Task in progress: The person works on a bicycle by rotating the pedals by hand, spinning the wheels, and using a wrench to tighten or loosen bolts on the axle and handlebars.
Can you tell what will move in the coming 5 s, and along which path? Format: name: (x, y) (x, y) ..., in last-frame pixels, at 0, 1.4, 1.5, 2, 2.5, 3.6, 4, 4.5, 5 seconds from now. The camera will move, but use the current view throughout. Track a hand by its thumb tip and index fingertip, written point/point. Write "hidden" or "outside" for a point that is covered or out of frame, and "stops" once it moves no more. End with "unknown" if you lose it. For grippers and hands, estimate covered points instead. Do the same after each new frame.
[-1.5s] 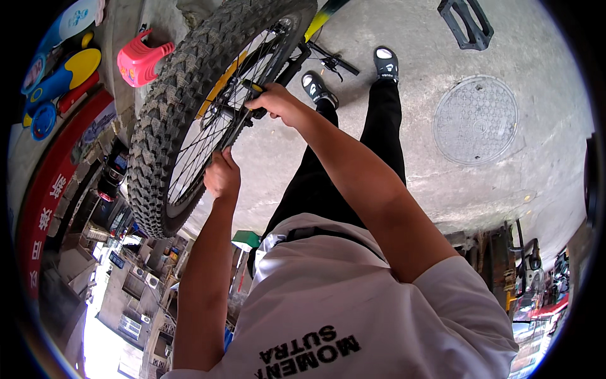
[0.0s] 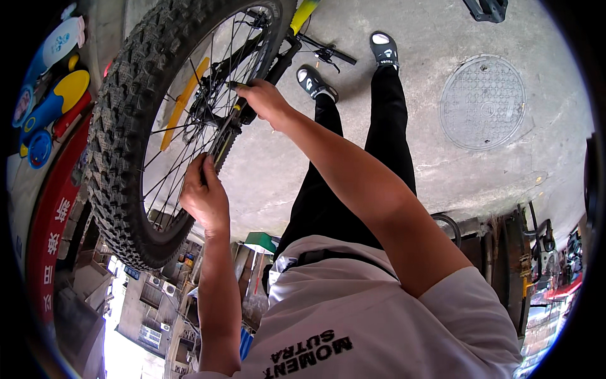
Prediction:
left hand: (207, 157)/(204, 156) (197, 149)/(196, 149) (203, 147)/(201, 145) (205, 147)/(201, 152) (209, 159)/(205, 177) (208, 161)/(205, 174) (208, 161)/(207, 174) (209, 160)/(209, 172) (210, 154)/(207, 171)

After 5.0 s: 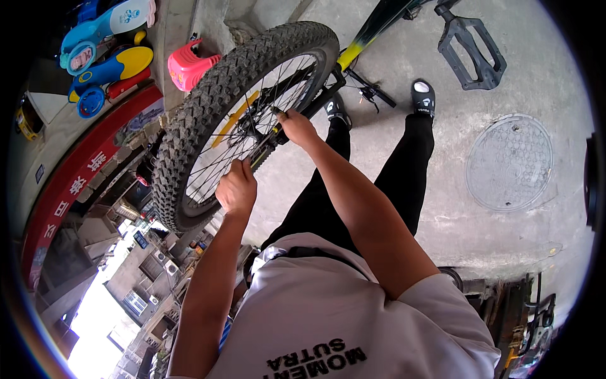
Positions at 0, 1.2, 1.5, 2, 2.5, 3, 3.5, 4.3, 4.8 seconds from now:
left hand: (245, 160)/(239, 173) (242, 157)/(255, 149) (249, 157)/(254, 158) (247, 160)/(255, 155) (249, 158)/(257, 150) (245, 157)/(258, 149) (246, 158)/(257, 151) (243, 170)/(248, 167) (242, 173)/(246, 171)
right hand: (278, 114)/(286, 123) (248, 144)/(248, 158) (248, 148)/(245, 161) (251, 149)/(250, 153) (251, 149)/(249, 155) (253, 148)/(253, 155) (249, 149)/(252, 158) (299, 119)/(305, 122) (284, 117)/(290, 119)

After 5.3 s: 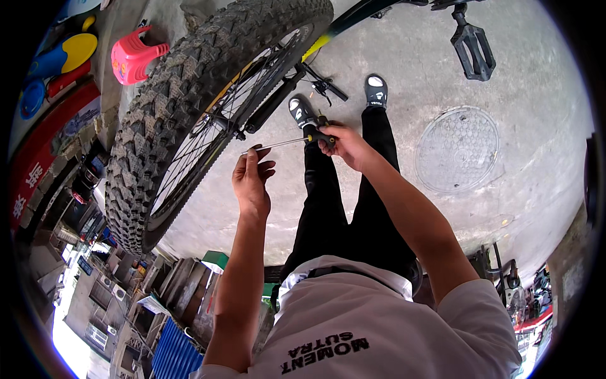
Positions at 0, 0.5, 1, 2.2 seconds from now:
T-handle hex wrench with black and yellow grip: (301, 139) (282, 121) (287, 126) (282, 112)
left hand: (251, 151)/(260, 149) (266, 106)/(277, 108) (271, 111)/(281, 114) (287, 113)/(290, 120)
right hand: (318, 128)/(315, 134) (306, 129)/(296, 136) (310, 134)/(302, 141) (305, 131)/(305, 121)

